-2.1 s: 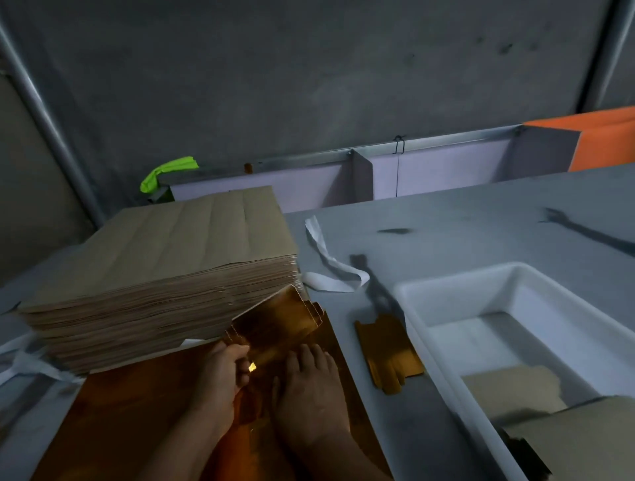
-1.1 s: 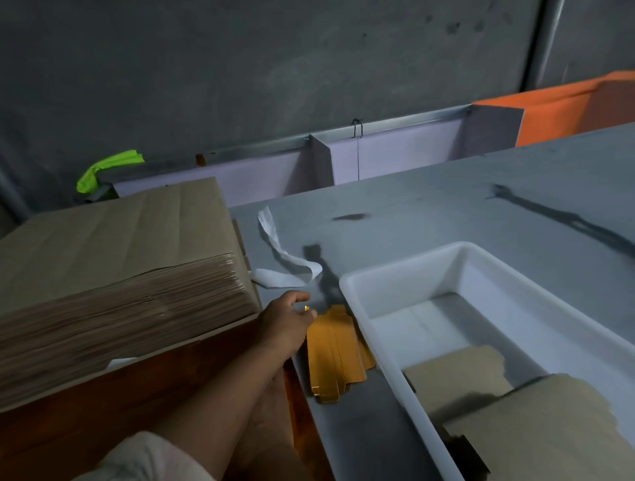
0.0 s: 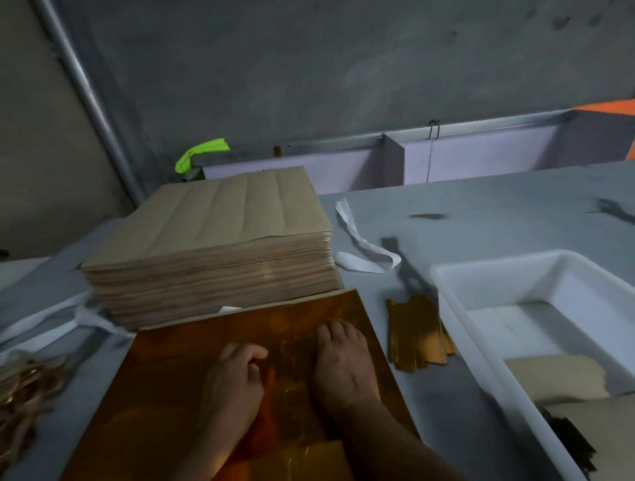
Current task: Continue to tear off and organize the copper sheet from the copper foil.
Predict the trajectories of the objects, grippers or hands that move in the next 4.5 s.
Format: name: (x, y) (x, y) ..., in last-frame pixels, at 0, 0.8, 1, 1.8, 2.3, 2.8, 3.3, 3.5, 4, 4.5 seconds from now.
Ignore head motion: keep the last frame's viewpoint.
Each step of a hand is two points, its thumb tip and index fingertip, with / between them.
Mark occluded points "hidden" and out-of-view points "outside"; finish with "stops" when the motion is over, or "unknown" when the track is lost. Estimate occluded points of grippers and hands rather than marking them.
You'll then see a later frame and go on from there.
die-cut copper foil piece: hidden hidden hidden (333, 391) (336, 392) (336, 393) (334, 392) (336, 391) (343, 393) (347, 392)
left hand: (254, 357)/(268, 343) (275, 373)/(277, 354) (273, 374)/(277, 353) (272, 385)/(290, 340) (283, 384)/(296, 359) (280, 379)/(293, 358) (271, 374)/(286, 353) (272, 378)/(287, 356) (276, 379)/(289, 371) (274, 376)/(286, 357)
right hand: (306, 346)/(308, 327) (303, 369)/(304, 362) (304, 372)/(304, 369) (301, 375)/(308, 370) (305, 373)/(311, 381) (304, 376)/(314, 381) (307, 377)/(314, 379) (309, 377)/(317, 379) (321, 366)/(324, 366) (336, 358)/(334, 358)

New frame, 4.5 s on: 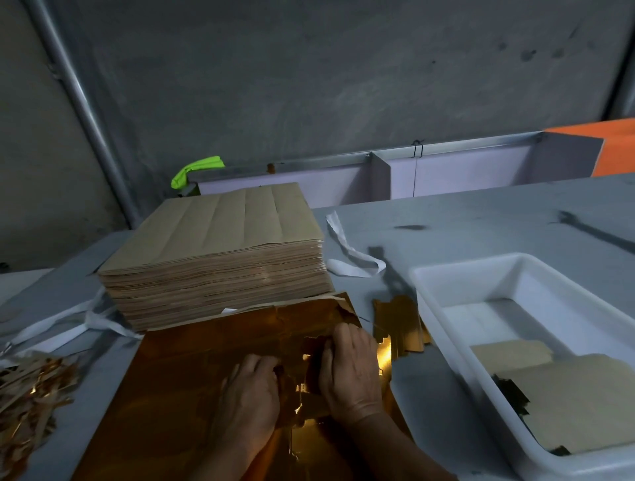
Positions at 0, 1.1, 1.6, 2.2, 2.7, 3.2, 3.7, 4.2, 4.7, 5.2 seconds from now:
die-cut copper foil piece: (337, 373) (316, 379) (319, 373) (317, 361) (325, 347) (331, 341) (338, 321) (331, 313) (387, 309) (396, 327)
left hand: (273, 366)/(283, 350) (303, 369)/(302, 354) (294, 365)/(293, 348) (289, 352)/(288, 345) (299, 370)/(294, 346) (281, 372)/(295, 355) (301, 333)/(316, 320) (319, 312)/(314, 309) (367, 301)/(364, 293) (358, 309)/(359, 304)
right hand: (328, 343)/(325, 346) (343, 343)/(331, 326) (369, 343)/(353, 332) (353, 335)/(349, 343) (375, 330)/(368, 336) (379, 328)/(371, 334) (381, 326)/(374, 333) (365, 332)/(360, 343) (347, 343)/(344, 349) (343, 345)/(344, 353)

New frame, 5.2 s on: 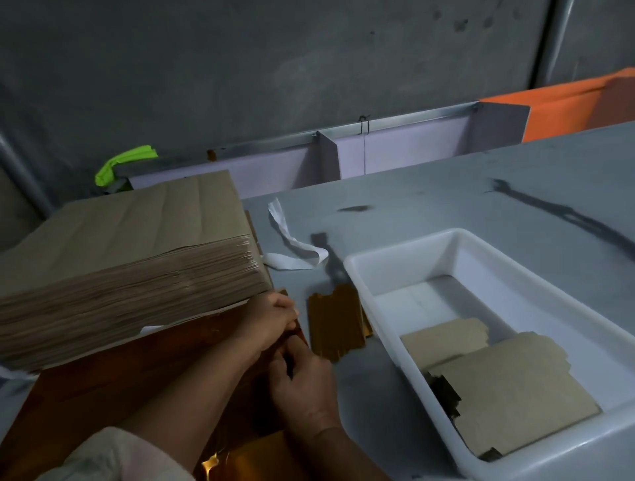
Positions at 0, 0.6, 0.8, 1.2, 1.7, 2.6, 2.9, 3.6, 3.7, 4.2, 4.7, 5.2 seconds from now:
die-cut copper foil piece: (258, 459) (258, 459) (258, 459) (258, 459) (258, 459) (268, 461) (270, 461) (274, 462) (276, 463) (278, 455) stops
left hand: (294, 308)/(296, 303) (228, 399)/(237, 389) (226, 438)/(243, 420) (222, 455)/(237, 440) (199, 443)/(212, 448) (196, 451)/(212, 458) (205, 446)/(211, 460) (203, 438)/(210, 456) (207, 433)/(212, 453) (210, 447)/(216, 457) (210, 423)/(219, 420) (242, 443)/(243, 451)
right hand: (273, 357)/(275, 365) (275, 356)/(273, 370) (274, 354)/(271, 368) (272, 355)/(269, 369) (238, 377)/(232, 384) (223, 444)/(232, 448) (223, 446)/(233, 445) (227, 439)/(239, 440) (232, 432)/(242, 434) (242, 418)/(251, 420) (250, 410)/(256, 414) (249, 395)/(239, 407)

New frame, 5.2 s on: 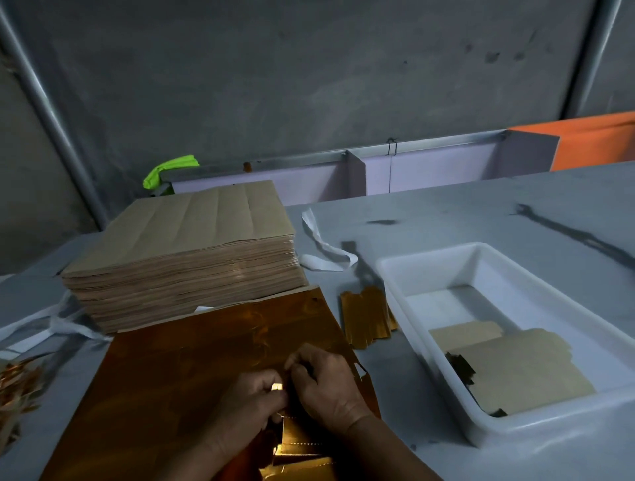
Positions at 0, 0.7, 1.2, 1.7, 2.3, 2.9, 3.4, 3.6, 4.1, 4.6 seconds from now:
die-cut copper foil piece: (313, 415) (286, 409) (284, 358) (288, 347) (305, 320) (305, 309) (326, 284) (358, 305) (365, 317) (365, 317)
left hand: (289, 396)/(287, 405) (255, 387)/(250, 398) (243, 369)/(242, 368) (256, 365)/(263, 367) (263, 333)/(271, 347) (317, 329)/(327, 335) (312, 300)/(315, 297) (336, 303)/(338, 302) (341, 301)/(343, 303) (269, 364)/(275, 360)
right hand: (293, 361)/(285, 370) (314, 343)/(303, 352) (324, 330)/(317, 335) (318, 334)/(316, 360) (325, 328)/(321, 353) (316, 332)/(310, 347) (307, 348)/(301, 351) (306, 350)/(301, 349) (307, 353)/(294, 340) (307, 354)/(302, 359)

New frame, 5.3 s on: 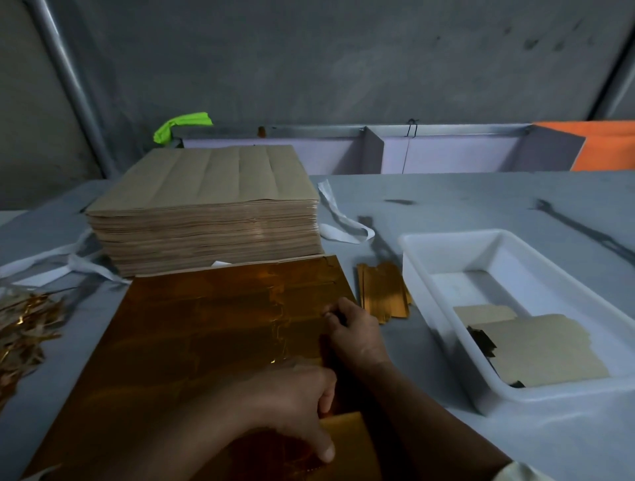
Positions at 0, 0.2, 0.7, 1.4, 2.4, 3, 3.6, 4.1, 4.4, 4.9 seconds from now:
die-cut copper foil piece: (332, 448) (332, 444) (341, 422) (319, 323) (300, 321) (265, 313) (292, 319) (304, 310) (295, 331) (296, 333)
copper foil offcut with tan backing: hidden hidden hidden (240, 398) (234, 380) (237, 383) (238, 372) (246, 379) (241, 382) (239, 385)
left hand: (336, 452)/(332, 410) (335, 437)/(336, 411) (328, 409)/(328, 401) (284, 334)/(283, 331) (262, 335)/(266, 332) (242, 332)/(255, 325) (252, 324)/(263, 325) (261, 336)/(269, 325) (267, 341)/(269, 328) (275, 352)/(282, 353)
right hand: (328, 311)/(321, 315) (327, 310)/(320, 315) (325, 299)/(320, 306) (351, 272)/(354, 286) (337, 311)/(331, 325) (369, 301)/(357, 313) (363, 292)/(350, 324) (341, 252)/(330, 274) (317, 309)/(316, 323) (326, 313)/(322, 323)

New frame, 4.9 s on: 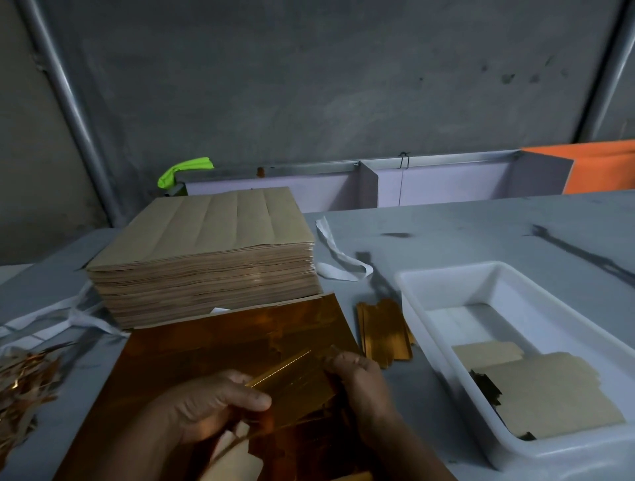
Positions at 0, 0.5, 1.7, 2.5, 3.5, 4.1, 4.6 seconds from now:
die-cut copper foil piece: (293, 390) (308, 391) (321, 320) (354, 304) (389, 332) stops
copper foil offcut with tan backing: (236, 449) (239, 447) (311, 406) (319, 390) (317, 396) (314, 400) (309, 404)
left hand: (272, 411)/(281, 409) (267, 407)/(264, 407) (304, 347)/(302, 346) (333, 315)/(331, 305) (355, 319)/(359, 316) (250, 331)/(256, 326) (319, 359)/(321, 351)
right hand: (326, 361)/(321, 373) (347, 351)/(335, 361) (346, 339)/(336, 362) (333, 361)/(320, 364) (326, 361)/(318, 369) (325, 363)/(318, 376) (323, 357)/(316, 376)

